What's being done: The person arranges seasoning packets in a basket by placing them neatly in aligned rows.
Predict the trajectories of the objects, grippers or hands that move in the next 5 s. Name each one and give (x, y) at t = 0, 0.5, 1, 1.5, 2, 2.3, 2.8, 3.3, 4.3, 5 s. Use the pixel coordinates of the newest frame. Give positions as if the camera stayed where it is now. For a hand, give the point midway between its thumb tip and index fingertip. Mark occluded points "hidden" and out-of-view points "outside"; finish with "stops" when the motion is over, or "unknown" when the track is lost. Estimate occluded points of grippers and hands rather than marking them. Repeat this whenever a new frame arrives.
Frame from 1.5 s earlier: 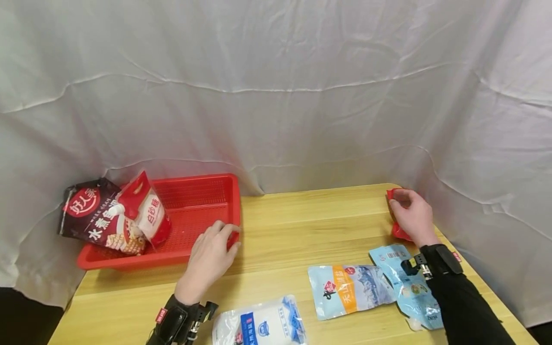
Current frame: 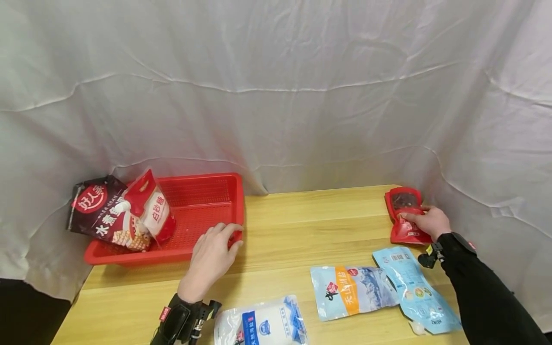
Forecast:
red dried chili packet with clear window: (408, 216) (395, 204) (371, 196) (336, 201) (303, 214) (287, 220) (277, 231) (271, 239) (260, 226) (269, 220)
left hand: (243, 237) (244, 237) (244, 237) (244, 237) (245, 236) (245, 235) (245, 225) (251, 213) (235, 206) (241, 206)
right hand: (417, 211) (404, 199) (380, 190) (346, 195) (313, 206) (298, 213) (286, 222) (280, 228) (297, 215) (290, 222)

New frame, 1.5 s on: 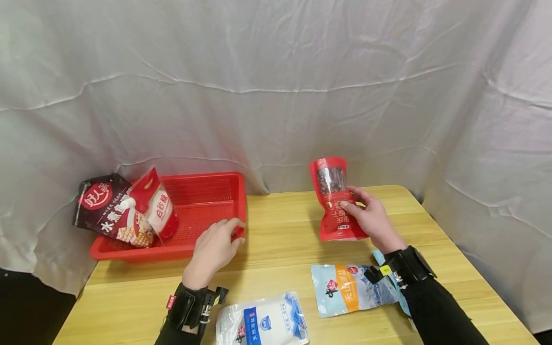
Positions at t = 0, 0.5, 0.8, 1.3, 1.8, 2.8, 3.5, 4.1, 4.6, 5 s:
red dried chili packet with clear window: (336, 200) (304, 212) (289, 218) (278, 229) (272, 236) (261, 224) (271, 218) (280, 214) (283, 222) (285, 224)
left hand: (246, 234) (246, 234) (247, 232) (247, 222) (253, 211) (237, 204) (243, 204) (240, 202) (249, 214) (253, 220)
right hand: (346, 194) (314, 205) (299, 212) (287, 220) (281, 226) (298, 214) (291, 220) (300, 216) (305, 216) (306, 217)

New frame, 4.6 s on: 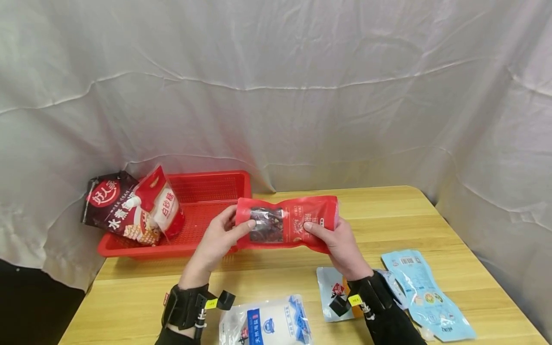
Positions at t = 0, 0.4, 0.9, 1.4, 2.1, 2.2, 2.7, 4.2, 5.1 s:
red dried chili packet with clear window: (288, 224) (289, 226) (286, 218) (290, 207) (302, 211) (304, 211) (299, 218) (264, 221) (261, 212)
left hand: (253, 215) (257, 221) (252, 213) (258, 210) (268, 215) (267, 215) (263, 218) (253, 208) (240, 202)
right hand: (311, 218) (312, 219) (324, 205) (310, 212) (314, 213) (315, 211) (310, 215) (290, 226) (289, 232)

